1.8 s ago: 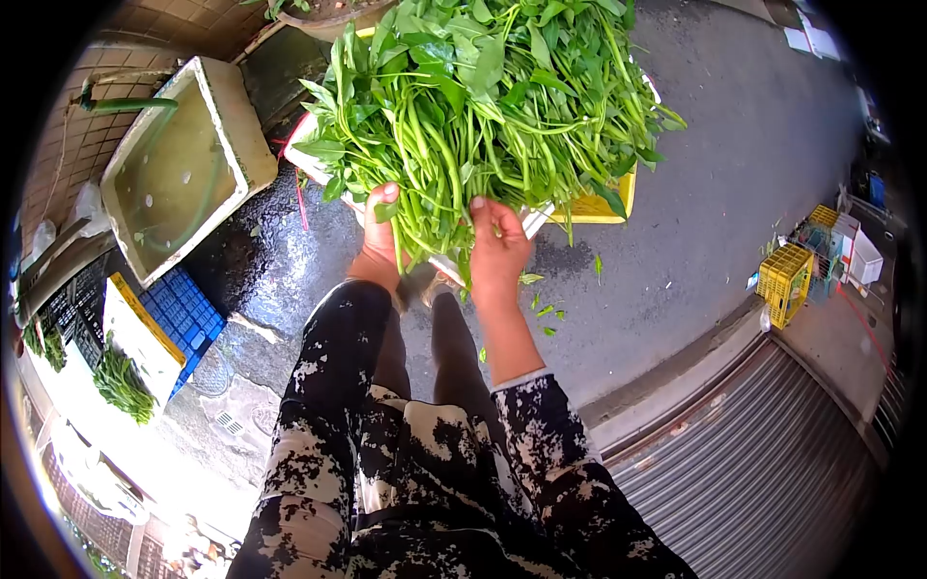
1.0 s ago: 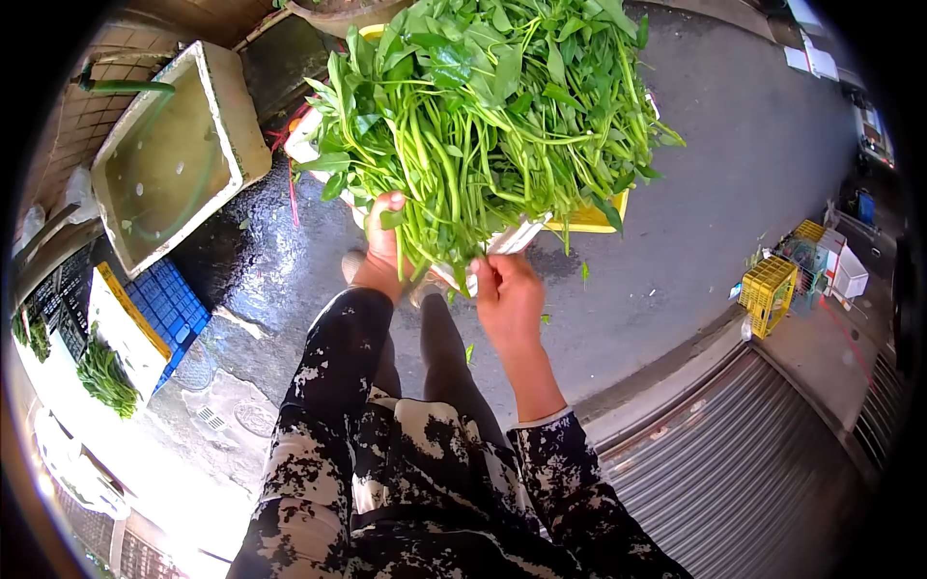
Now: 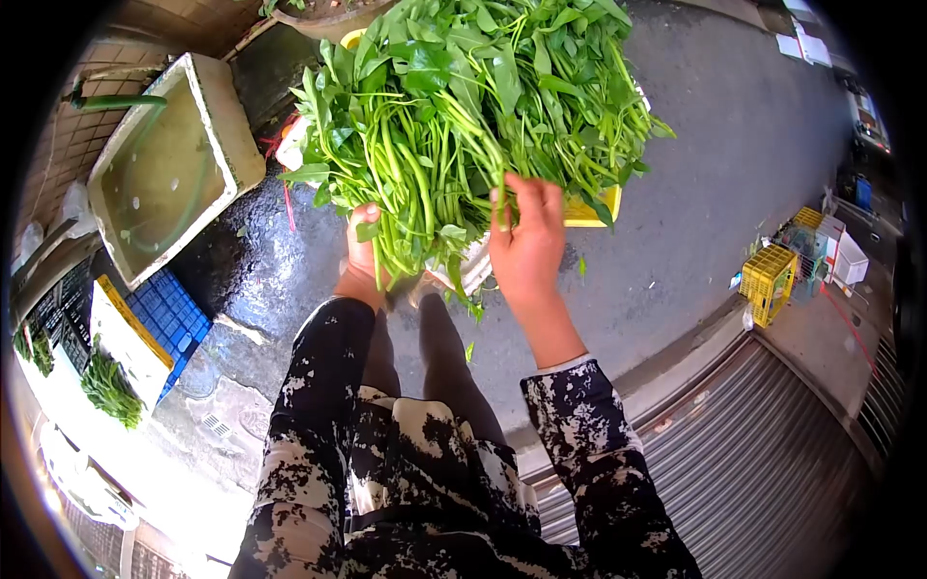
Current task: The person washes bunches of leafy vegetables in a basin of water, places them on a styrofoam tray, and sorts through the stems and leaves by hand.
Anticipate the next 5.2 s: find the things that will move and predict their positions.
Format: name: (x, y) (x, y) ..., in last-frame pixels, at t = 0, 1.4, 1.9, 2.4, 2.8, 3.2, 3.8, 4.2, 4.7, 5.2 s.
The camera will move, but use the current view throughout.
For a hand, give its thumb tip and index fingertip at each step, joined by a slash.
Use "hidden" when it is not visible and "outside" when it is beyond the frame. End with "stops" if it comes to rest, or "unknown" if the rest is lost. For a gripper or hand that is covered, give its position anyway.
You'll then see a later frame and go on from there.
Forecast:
bunch of water spinach: (403, 166) (240, 181) (133, 234) (155, 199) (182, 185) (165, 196) (152, 196) (169, 185) (139, 212) (109, 285)
left hand: (370, 205)/(407, 184) (313, 283)/(322, 256) (162, 271)/(185, 262) (155, 206)/(168, 209) (202, 219)/(202, 211) (160, 212)/(171, 210) (146, 196)/(148, 226) (171, 198)/(174, 208) (139, 207)/(157, 217) (106, 297)/(114, 283)
right hand: (492, 212)/(499, 190) (298, 266)/(323, 200) (144, 254)/(163, 233) (162, 199)/(198, 188) (189, 196)/(212, 184) (192, 168)/(198, 180) (159, 194)/(202, 163) (163, 202)/(185, 196) (136, 214)/(156, 193) (116, 293)/(120, 270)

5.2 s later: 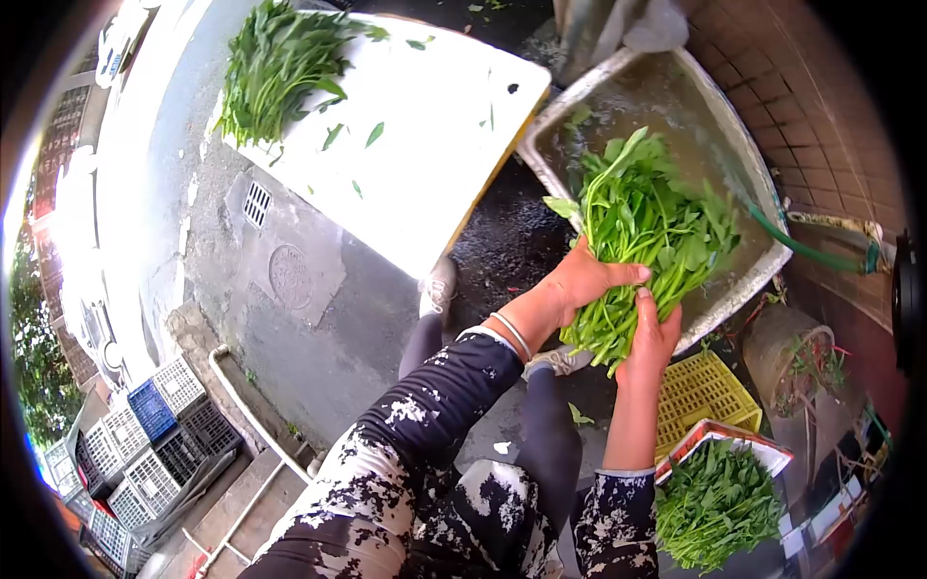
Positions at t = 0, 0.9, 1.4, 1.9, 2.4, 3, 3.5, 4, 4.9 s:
bunch of water spinach: (640, 239) (333, 91) (340, 99) stops
left hand: (648, 273)/(638, 246) (312, 125)/(297, 110) (279, 192)/(271, 186) (388, 119)/(359, 132) (677, 535)/(675, 521) (678, 526)/(672, 520) (682, 530)/(675, 523) (688, 540)/(683, 537) (694, 534)/(680, 528)
right hand: (644, 291)/(662, 275) (336, 138)/(372, 126) (393, 200)/(416, 192) (614, 499)/(618, 493) (670, 542)/(674, 543) (683, 539)/(688, 540) (677, 548)/(679, 547) (676, 550)/(681, 546) (672, 557)/(675, 553)

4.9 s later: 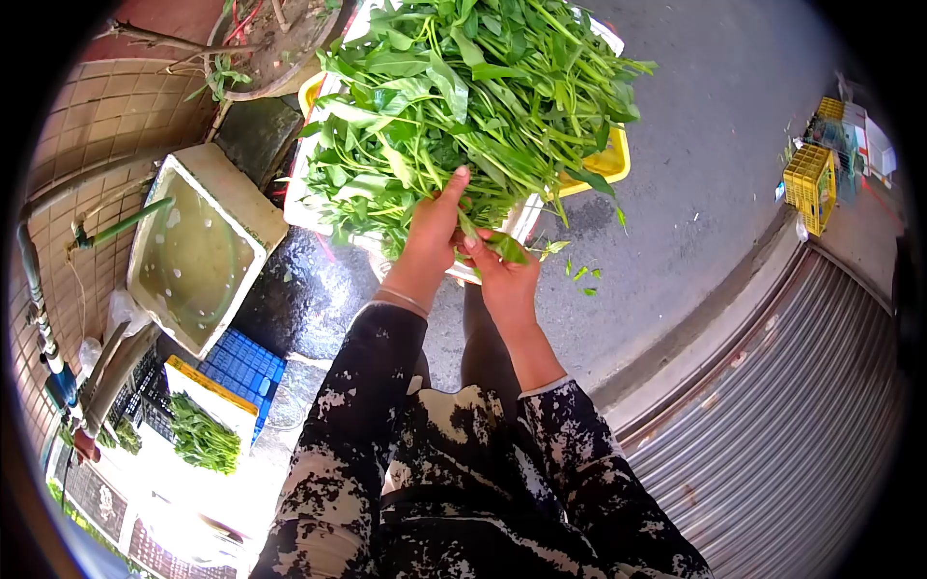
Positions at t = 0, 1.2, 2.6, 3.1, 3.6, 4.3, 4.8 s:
bunch of water spinach: (413, 166) (379, 173) (350, 177) (389, 163) (394, 159) (388, 164) (378, 168)
left hand: (461, 169)/(465, 191) (438, 202)/(453, 211) (398, 213)/(403, 212) (480, 170)/(482, 177) (458, 182)/(463, 174) (408, 199)/(429, 198) (424, 207)/(433, 202)
right hand: (474, 240)/(473, 229) (486, 223)/(491, 217) (432, 259)/(439, 259) (513, 201)/(518, 204) (515, 192)/(531, 183) (501, 197)/(512, 187) (475, 208)/(470, 209)

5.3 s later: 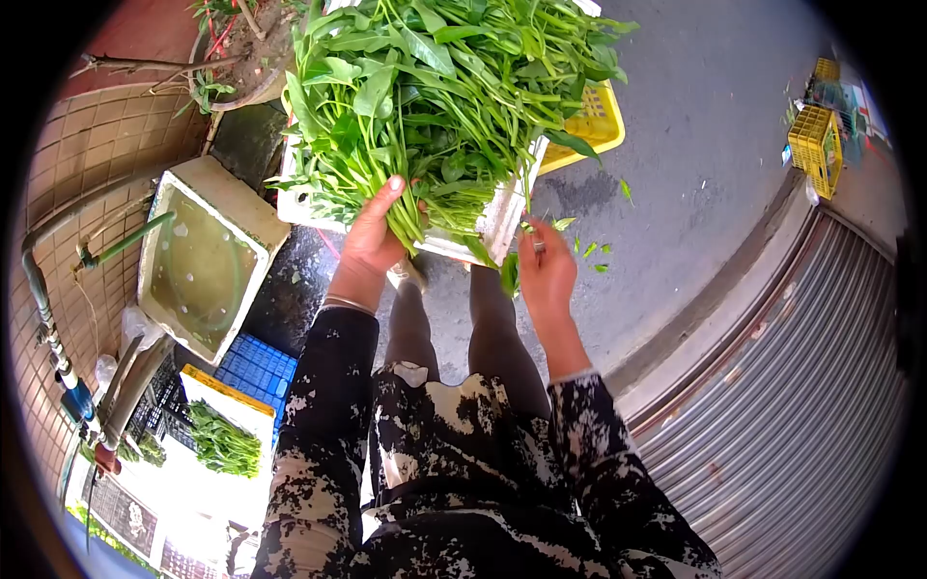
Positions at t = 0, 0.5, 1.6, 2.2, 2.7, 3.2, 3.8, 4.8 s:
bunch of water spinach: (362, 145) (390, 144) (349, 153) (338, 164) (352, 167) (329, 183) (284, 181) (328, 138)
left hand: (398, 180)/(406, 178) (427, 169)/(456, 157) (364, 205)/(400, 173) (338, 210)/(376, 171) (365, 206)/(406, 183) (322, 251)/(358, 212) (295, 259)/(322, 221) (330, 172)/(372, 154)
right hand: (515, 242)/(537, 223) (460, 236)/(461, 218) (419, 232)/(422, 214) (470, 197)/(476, 192) (444, 252)/(442, 242) (491, 225)/(492, 220) (454, 182)/(463, 174) (428, 261)/(429, 261)

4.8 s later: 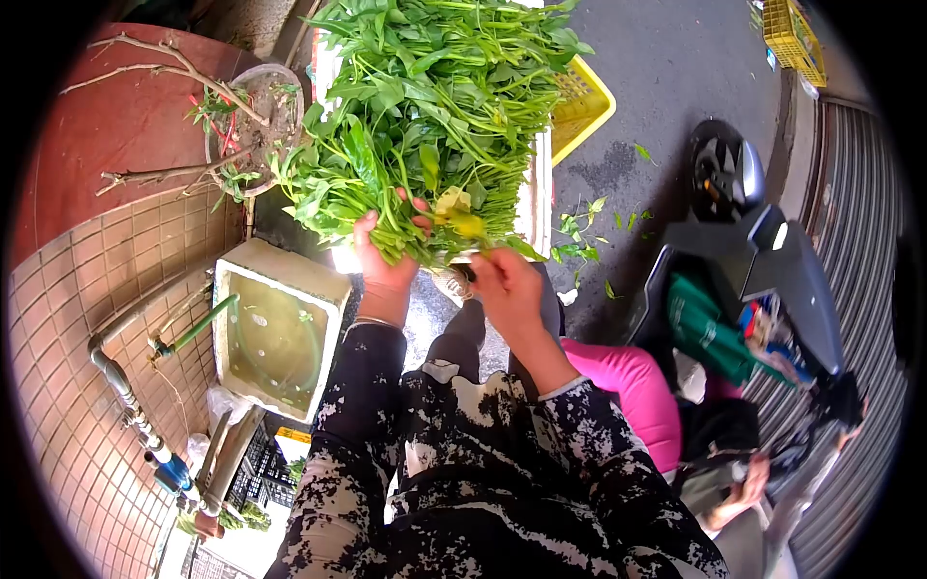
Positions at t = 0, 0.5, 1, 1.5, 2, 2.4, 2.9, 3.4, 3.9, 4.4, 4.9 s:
bunch of water spinach: (359, 188) (361, 194) (354, 195) (354, 205) (377, 182) (375, 187) (371, 195) (373, 194) (388, 200) (375, 202) (326, 244)
left hand: (370, 214)/(400, 190) (371, 219)/(400, 198) (364, 225)/(396, 201) (371, 246)/(403, 213) (392, 218)/(432, 184) (381, 224)/(413, 195) (364, 243)/(395, 209) (377, 238)/(416, 201) (400, 243)/(430, 216) (393, 260)/(422, 229) (379, 302)/(382, 277)
right hand: (475, 264)/(476, 264) (458, 237)/(463, 234) (461, 249)/(453, 246) (474, 196)/(467, 172) (461, 209)/(460, 207) (543, 211)/(554, 206) (454, 213)/(457, 197) (451, 240)/(453, 226) (519, 257)/(520, 243) (430, 214)/(449, 208) (351, 277)/(367, 276)

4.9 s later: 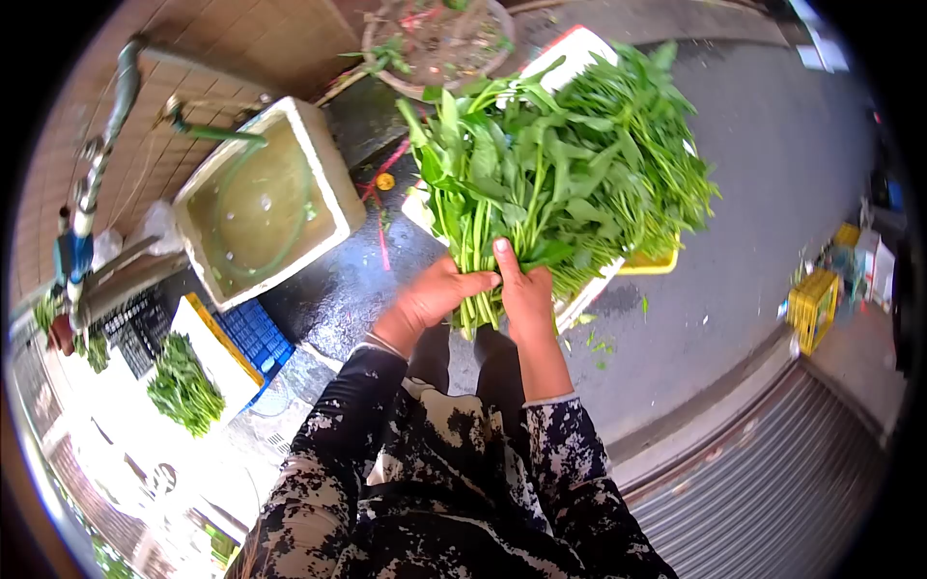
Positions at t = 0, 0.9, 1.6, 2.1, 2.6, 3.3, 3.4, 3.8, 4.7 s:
bunch of water spinach: (485, 195) (259, 229) (278, 222) (213, 275) (157, 388) (184, 378) (184, 379) (192, 378) (192, 378)
left hand: (496, 281)/(500, 262) (253, 247)/(263, 247) (277, 247)/(280, 256) (195, 306)/(205, 297) (168, 423)/(165, 412) (197, 410)/(190, 414) (200, 408)/(194, 411) (200, 418)/(189, 419) (338, 339)/(339, 327)
right hand: (497, 243)/(493, 250) (267, 222)/(272, 232) (285, 220)/(295, 224) (218, 276)/(223, 281) (167, 402)/(171, 398) (177, 381)/(186, 370) (172, 385)/(181, 372) (233, 358)/(245, 349) (549, 370)/(549, 366)

